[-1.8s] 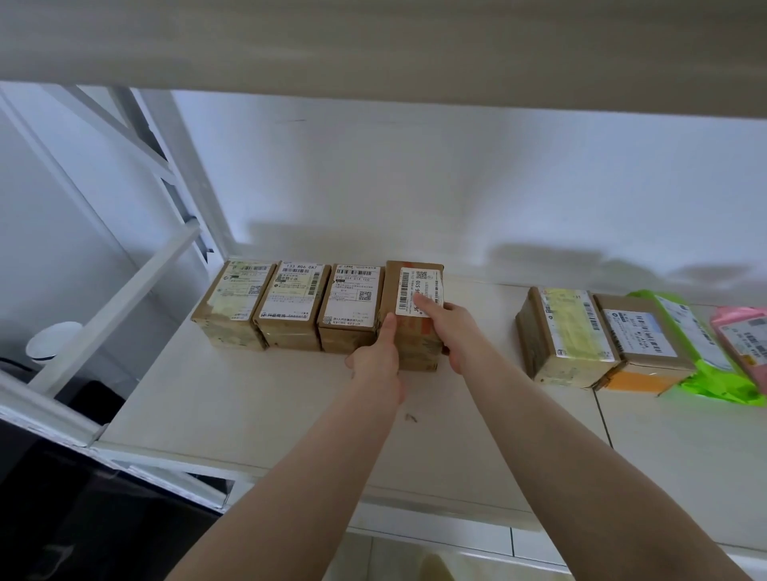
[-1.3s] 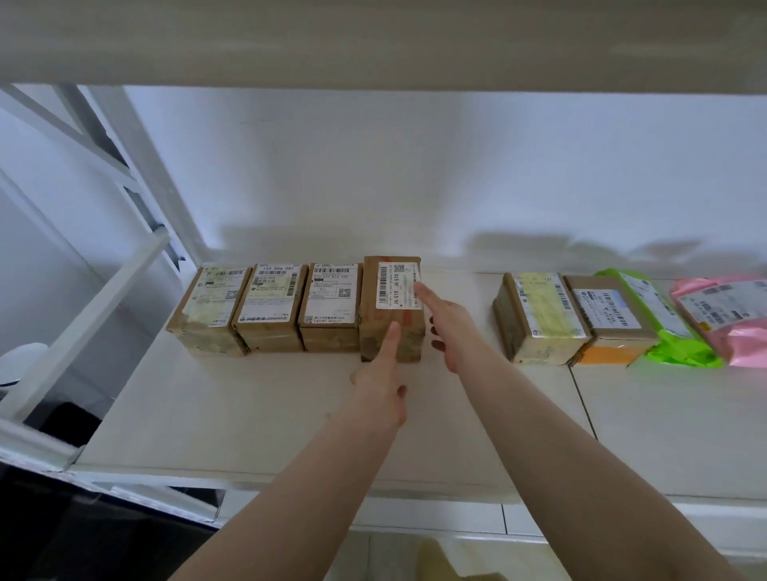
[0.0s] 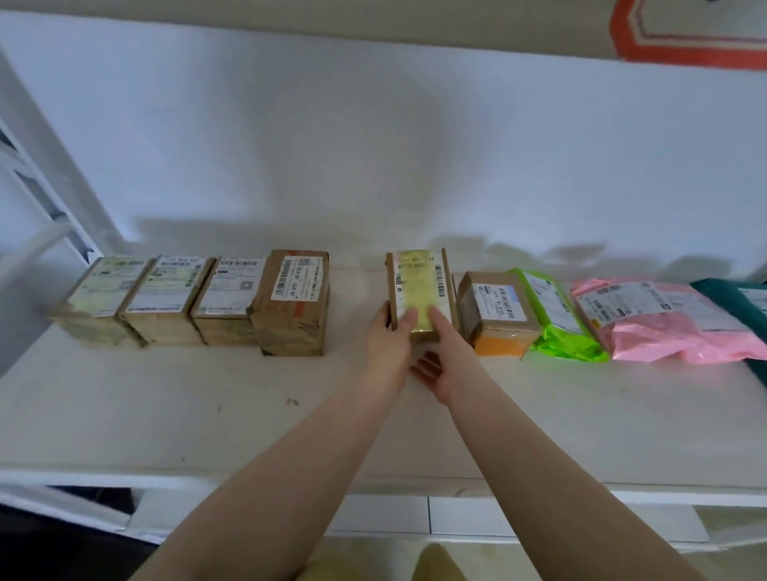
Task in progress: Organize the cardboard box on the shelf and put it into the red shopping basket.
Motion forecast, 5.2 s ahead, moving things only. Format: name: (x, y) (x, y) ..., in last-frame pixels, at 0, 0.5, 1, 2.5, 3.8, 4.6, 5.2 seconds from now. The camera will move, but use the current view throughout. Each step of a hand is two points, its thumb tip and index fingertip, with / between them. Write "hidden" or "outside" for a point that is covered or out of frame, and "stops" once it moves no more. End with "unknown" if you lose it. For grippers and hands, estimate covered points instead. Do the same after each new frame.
cardboard box with yellow tape: (419, 289) (406, 278) (397, 277) hidden outside outside outside
left hand: (413, 312)/(410, 301) (390, 310)/(370, 276) (394, 307)/(373, 273) outside outside outside outside
right hand: (420, 308)/(420, 325) (411, 311)/(412, 294) (403, 309)/(413, 282) outside outside outside outside

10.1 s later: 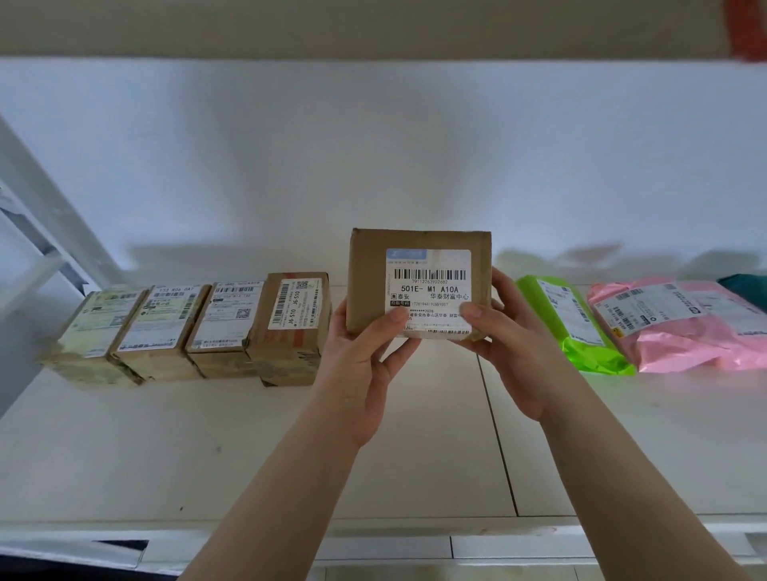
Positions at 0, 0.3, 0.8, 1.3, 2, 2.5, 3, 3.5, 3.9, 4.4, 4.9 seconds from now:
small cardboard box with orange tape: (419, 283) (422, 309) (375, 319) (357, 324) stops
lime green package: (573, 323) (573, 323) (573, 323) (573, 323) (573, 323) (573, 323) (568, 321) (541, 320) (536, 314) (549, 311) (546, 310)
left hand: (414, 318)/(385, 283) (393, 310)/(388, 313) (388, 332)/(383, 342) (357, 334)/(352, 351) (364, 333)/(369, 361) (489, 328)/(483, 360) (590, 306)/(536, 333) (544, 337)/(527, 335) (528, 348)/(503, 333) (534, 346)/(522, 329) (531, 346)/(518, 327)
right hand: (459, 316)/(462, 265) (458, 321)/(441, 298) (374, 323)/(384, 328) (363, 317)/(366, 324) (361, 315)/(371, 333) (514, 330)/(506, 354) (597, 334)/(589, 348) (588, 337)/(593, 347) (565, 328)/(559, 323) (595, 341)/(574, 319) (592, 341)/(568, 316)

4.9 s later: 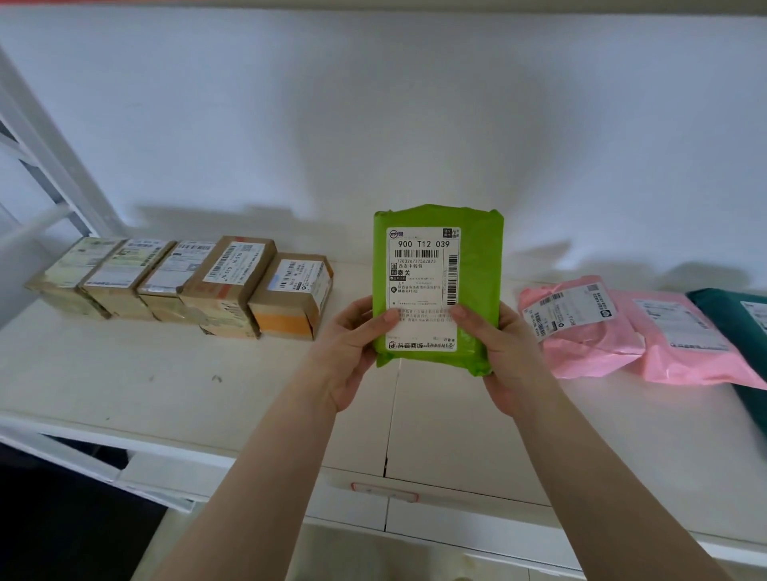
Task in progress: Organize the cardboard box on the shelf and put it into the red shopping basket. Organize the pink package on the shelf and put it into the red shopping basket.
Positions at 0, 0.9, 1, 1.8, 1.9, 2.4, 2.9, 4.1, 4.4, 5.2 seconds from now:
lime green package: (436, 287) (485, 321) (511, 358) outside hidden hidden outside outside outside outside
left hand: (397, 315)/(400, 299) (437, 317)/(445, 316) (459, 342)/(464, 342) outside outside unknown
right hand: (451, 315)/(446, 294) (512, 346)/(501, 320) (541, 385)/(531, 355) outside outside unknown

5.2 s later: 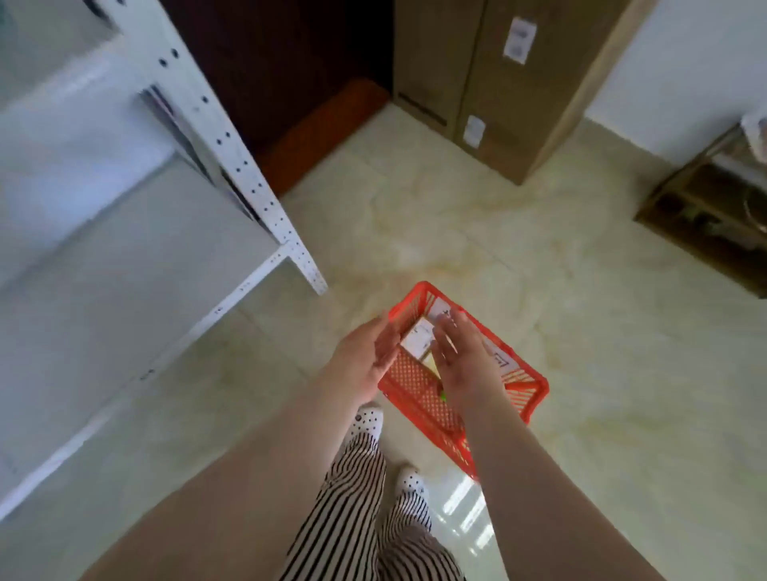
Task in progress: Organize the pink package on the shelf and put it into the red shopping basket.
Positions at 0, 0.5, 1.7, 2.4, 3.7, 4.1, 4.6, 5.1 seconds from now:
left hand: (391, 315)/(395, 322) outside outside outside unknown
right hand: (449, 320)/(447, 315) outside outside outside unknown

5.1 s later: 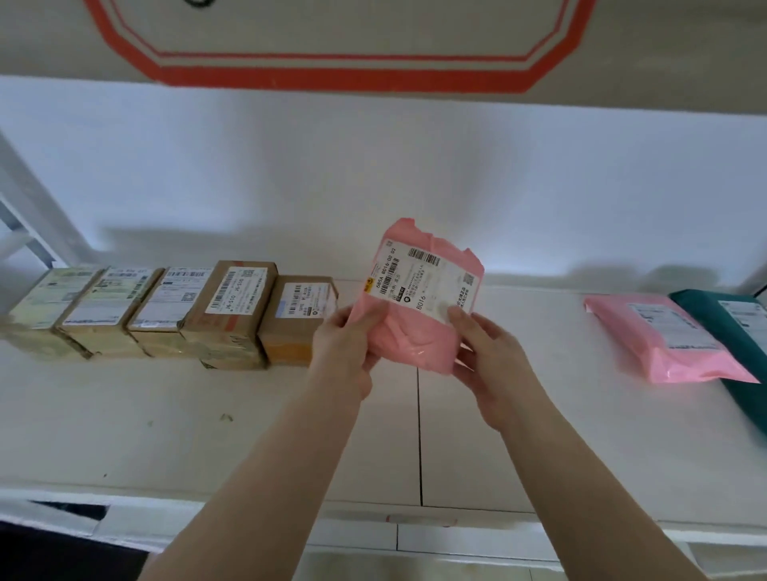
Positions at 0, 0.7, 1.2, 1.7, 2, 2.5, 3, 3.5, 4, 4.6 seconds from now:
crumpled pink package: (418, 295) (378, 324) (374, 321) (378, 321) (376, 324) (369, 321) stops
flat pink package: (666, 339) (666, 339) (666, 339) (666, 339) (666, 339) (666, 339) (666, 339) (666, 339) (666, 339) (651, 336)
left hand: (388, 309)/(376, 306) (345, 338)/(344, 356) (349, 345)/(351, 362) (355, 338)/(357, 356) (354, 346)/(367, 365) (360, 336)/(376, 361) (365, 338)/(393, 379) (461, 340)/(474, 369) (658, 346)/(646, 376) (658, 325)/(644, 341)
right hand: (445, 310)/(447, 310) (392, 332)/(397, 335) (386, 322)/(391, 330) (387, 327)/(394, 331) (383, 318)/(393, 325) (374, 326)/(381, 330) (375, 319)/(385, 335) (474, 328)/(472, 349) (725, 363)/(715, 397) (691, 338)/(684, 361)

